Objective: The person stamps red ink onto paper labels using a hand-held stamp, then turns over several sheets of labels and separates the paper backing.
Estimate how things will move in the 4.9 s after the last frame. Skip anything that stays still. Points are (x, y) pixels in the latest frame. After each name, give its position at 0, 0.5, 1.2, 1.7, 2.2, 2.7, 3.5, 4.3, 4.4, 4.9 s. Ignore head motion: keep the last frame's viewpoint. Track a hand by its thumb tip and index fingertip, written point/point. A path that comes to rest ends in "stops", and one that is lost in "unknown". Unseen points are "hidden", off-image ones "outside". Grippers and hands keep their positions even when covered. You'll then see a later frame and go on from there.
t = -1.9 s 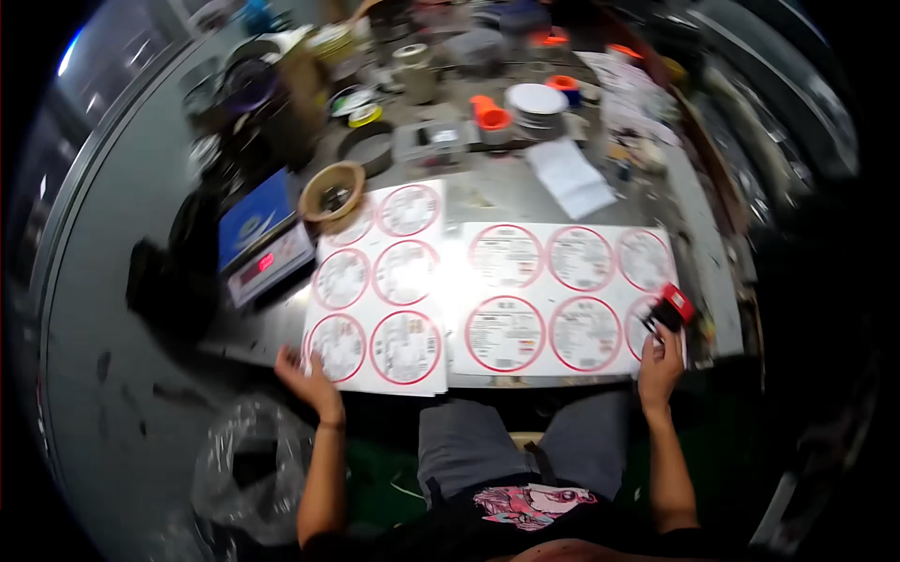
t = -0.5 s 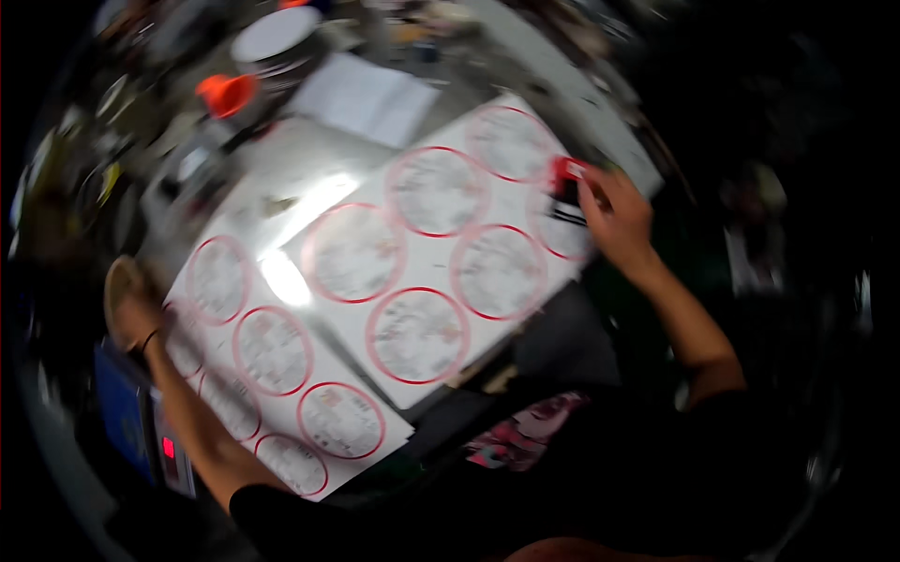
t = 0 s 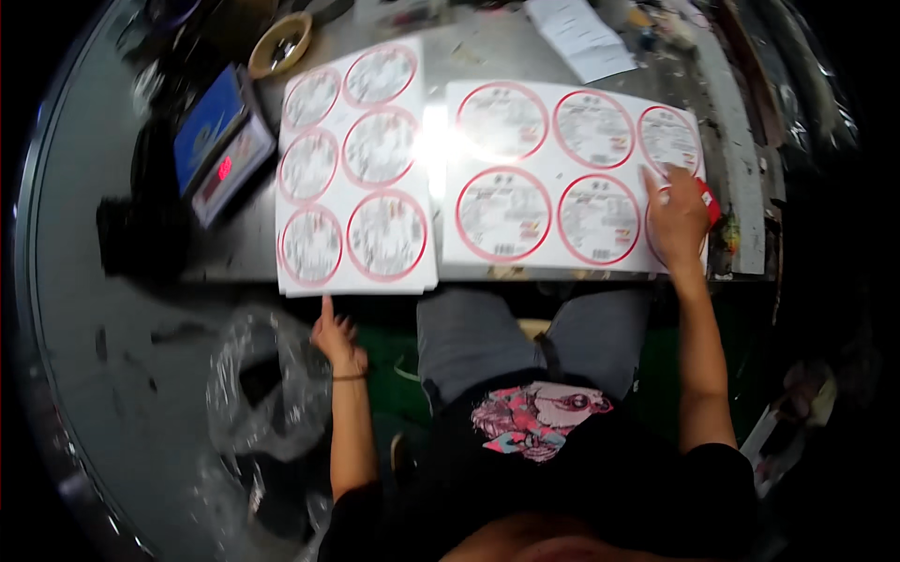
red and black hand stamp: (707, 207) (707, 207) (707, 207) (707, 207) (707, 207) (707, 207) (707, 207) (696, 181) (709, 163) (675, 145)
stack of red-circle label sheets: (349, 162) (379, 183) (376, 181) (372, 184) (372, 188) (370, 183) (367, 178) (333, 157) stops
left hand: (324, 293)/(323, 303) (411, 297)/(424, 311) (371, 252)/(364, 221) (408, 284)/(393, 235) (409, 280)/(399, 248) (390, 256)/(391, 230) (410, 275)/(407, 243) (414, 240)/(398, 218) (442, 205)/(417, 188) (460, 205)/(430, 183)
right hand: (643, 179)/(660, 175) (466, 276)/(457, 277) (449, 254)/(455, 246) (431, 253)/(446, 244) (431, 245)/(444, 249) (439, 246)/(445, 240) (423, 237)/(447, 236) (690, 163)/(724, 168) (701, 147)/(732, 145) (657, 141)/(678, 120)

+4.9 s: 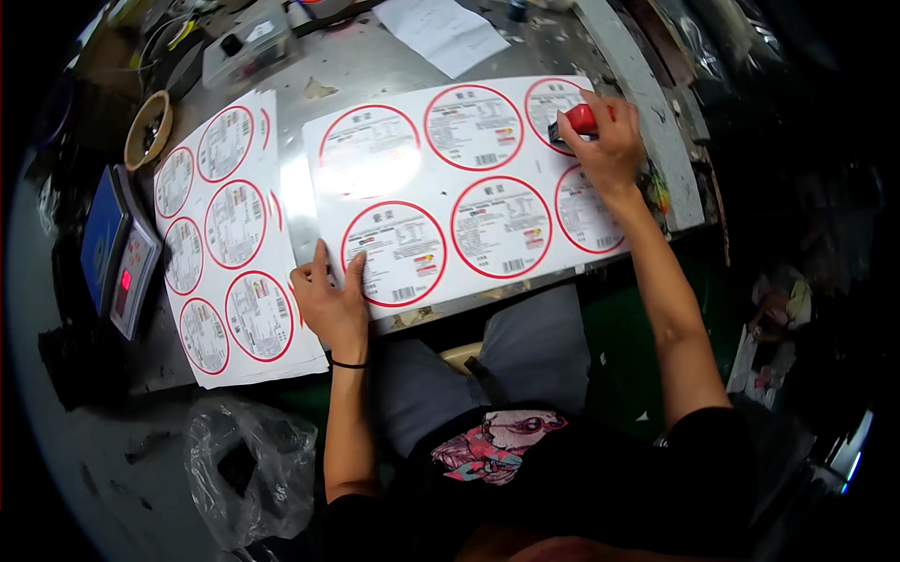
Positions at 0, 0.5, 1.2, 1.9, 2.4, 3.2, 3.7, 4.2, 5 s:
red and black hand stamp: (574, 124) (323, 175) (527, 266) (700, 234) (683, 219) (502, 271) (316, 250) (478, 134) (555, 115)
red-circle label sheet: (471, 183) (471, 183) (471, 183) (488, 182) (489, 180) (227, 249) (288, 353) stops
red-circle label sheet: hidden hidden hidden hidden hidden (448, 205) (448, 205) (472, 182) (210, 234)
left hand: (358, 259)/(320, 245) (370, 258)/(330, 242) (361, 232)/(317, 218) (330, 214)/(324, 237) (326, 203)/(327, 203) (231, 373)/(228, 383) (366, 261)/(331, 249) (351, 265)/(328, 259) (223, 380)/(230, 384)
right hand: (553, 125)/(571, 95) (351, 166)/(357, 125) (497, 252)/(507, 220) (683, 210)/(718, 203) (668, 193)/(694, 183) (499, 246)/(509, 212) (357, 213)/(356, 163) (464, 147)/(469, 108) (542, 116)/(556, 78)

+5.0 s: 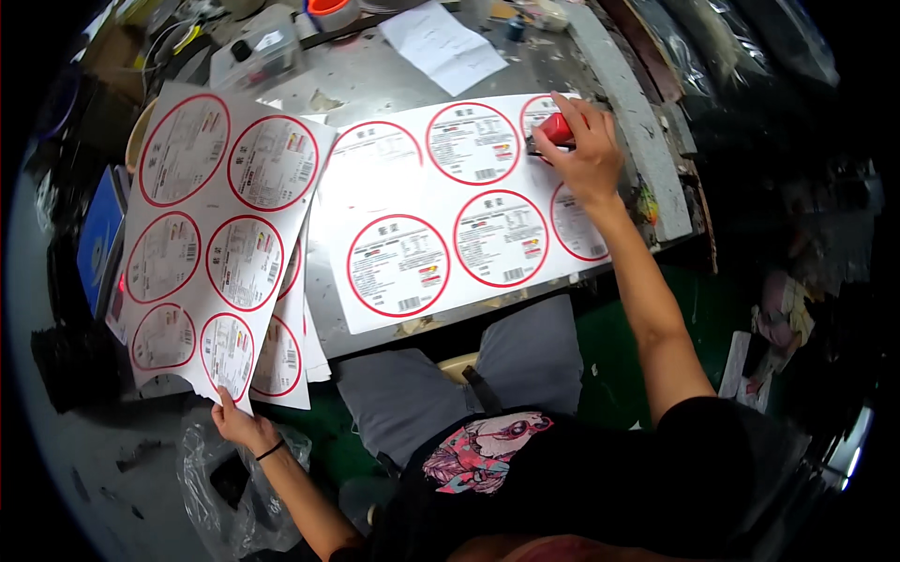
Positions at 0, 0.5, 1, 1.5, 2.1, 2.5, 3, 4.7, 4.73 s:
red and black hand stamp: (551, 132) (395, 159) (457, 271) (569, 225) (611, 214) (627, 215) (508, 241) (554, 148) (557, 149)
red-circle label sheet: (211, 239) (202, 270) (242, 287) (242, 287) (242, 287) (242, 287) hidden hidden hidden
red-circle label sheet: (467, 197) (467, 197) (467, 197) (475, 190) (402, 149) (176, 261) (203, 257) stops
left hand: (217, 388)/(224, 392) (231, 383)/(220, 397) (362, 262)/(328, 251) (348, 255)/(314, 259) (242, 257)/(245, 263) (193, 379)/(203, 380) (216, 362)/(177, 383) (341, 262)/(330, 275) (339, 262)/(330, 275)
right hand: (537, 133)/(551, 97) (358, 179)/(360, 141) (443, 283)/(448, 251) (576, 239)/(588, 211) (623, 223)/(653, 194) (629, 219)/(663, 195) (497, 259)/(516, 220) (555, 149)/(567, 114) (559, 147)/(573, 111)

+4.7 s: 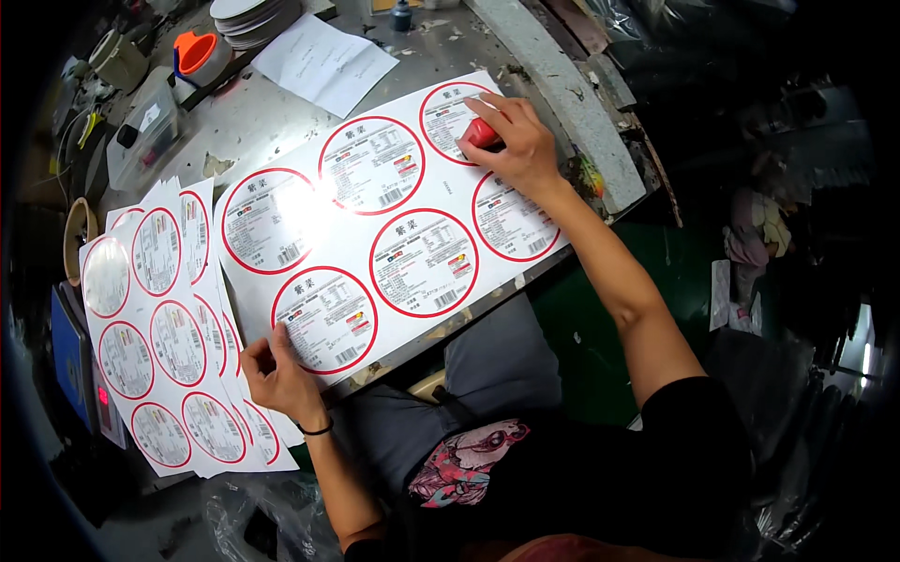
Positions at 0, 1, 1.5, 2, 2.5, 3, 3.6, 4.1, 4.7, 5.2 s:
red and black hand stamp: (478, 133) (391, 216) (381, 217) (301, 227) (297, 214) (286, 216) (261, 221) (265, 224) (248, 247) (292, 228)
small blue ink bottle: (402, 17) (397, 12) (483, 89) (482, 290) (412, 344) (383, 318) (362, 312) (365, 253) (427, 90) (435, 14)
left hand: (275, 327)/(272, 342) (199, 393)/(170, 397) (402, 217)/(362, 192) (260, 252)/(310, 220) (243, 271)/(296, 233) (228, 273)/(281, 238) (222, 273)/(266, 231) (231, 264)/(272, 228) (192, 267)/(275, 231) (269, 208)/(211, 191)
right hand: (472, 139)/(479, 95) (385, 25)/(420, 2) (451, 128)/(459, 96) (403, 267)/(395, 210) (348, 283)/(369, 213) (339, 296)/(362, 231) (328, 303)/(334, 233) (333, 284)/(346, 223) (417, 102)/(421, 78) (410, 28)/outside

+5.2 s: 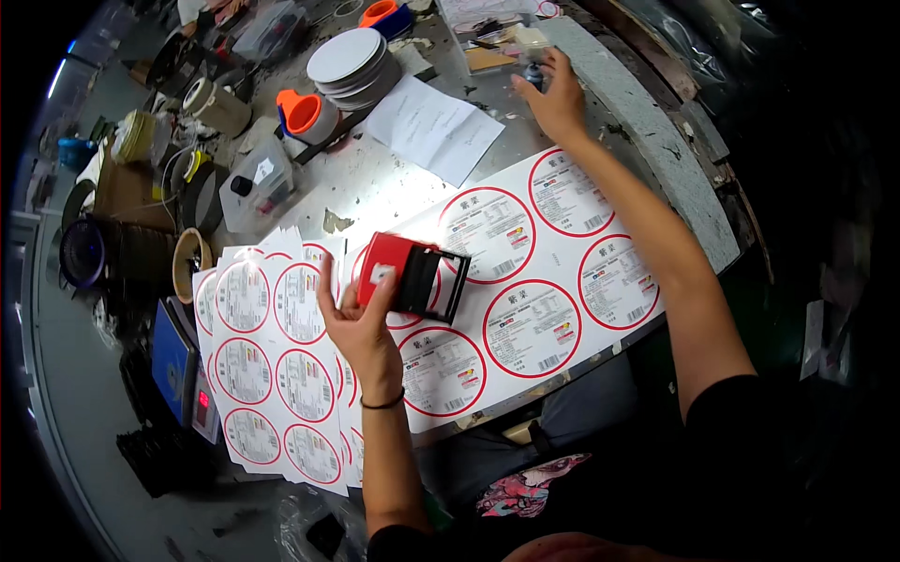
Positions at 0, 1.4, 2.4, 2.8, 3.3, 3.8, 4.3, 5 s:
red and black hand stamp: (411, 278) (448, 108) (658, 158) (583, 209) (521, 243) (380, 301) (516, 384) (660, 295)
red-circle label sheet: (495, 288) (495, 288) (495, 288) (495, 288) (495, 288) (495, 288) (495, 288) (418, 270)
left hand: (393, 279)/(336, 253) (403, 164)/(390, 95) (395, 367)/(362, 359) (413, 375)/(377, 368) (417, 369)/(372, 365) (421, 367)/(396, 377) (403, 364)/(386, 376) (321, 406)/(317, 410)
right hand: (512, 89)/(536, 56) (435, 120)/(440, 79) (664, 137)/(662, 126) (572, 214)/(574, 171) (513, 245)/(516, 195) (380, 306)/(365, 272) (494, 383)/(486, 359) (648, 295)/(663, 263)

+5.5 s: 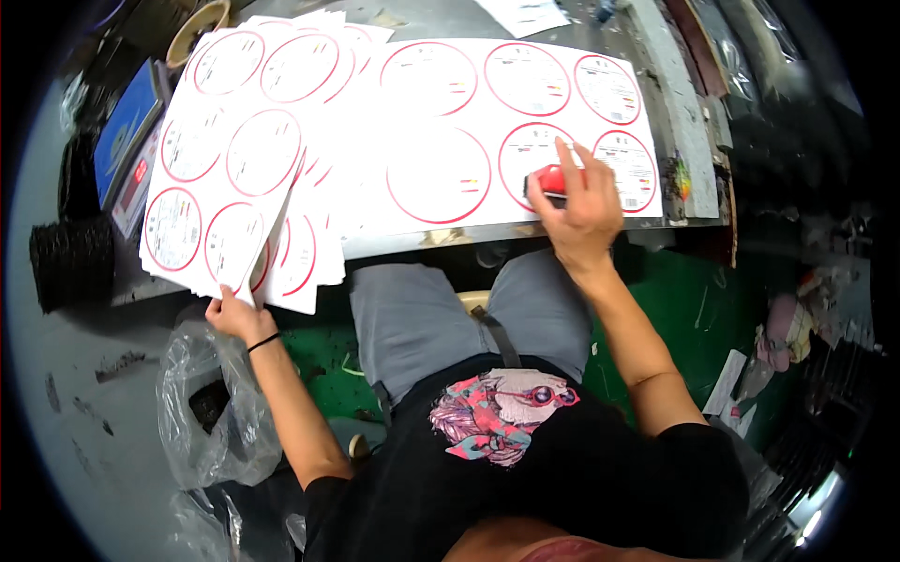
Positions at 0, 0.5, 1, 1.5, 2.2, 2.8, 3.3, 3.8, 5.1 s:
red and black hand stamp: (547, 183) (427, 83) (610, 86) (705, 101) (594, 80) (436, 82) (467, 191) (563, 186) (428, 184)
red-circle label sheet: (503, 129) (503, 129) (532, 115) (562, 111) (224, 155) (256, 123) (256, 123) (256, 123) hidden
red-circle label sheet: hidden hidden hidden hidden (521, 120) (521, 120) (521, 120) (535, 123) (243, 137)
left hand: (221, 282)/(218, 292) (396, 177)/(358, 158) (388, 173)/(360, 169) (391, 146)/(374, 166) (209, 291)/(219, 293) (387, 176)/(370, 156) (406, 165)/(377, 140) (391, 158)/(374, 167) (284, 228)/(263, 224)
right hand: (530, 179)/(549, 143) (418, 95)/(431, 50) (587, 86)/(603, 55) (693, 90)/(724, 84) (580, 82)/(597, 48) (423, 101)/(431, 54) (451, 196)/(465, 144) (559, 186)/(574, 151) (421, 178)/(424, 133)

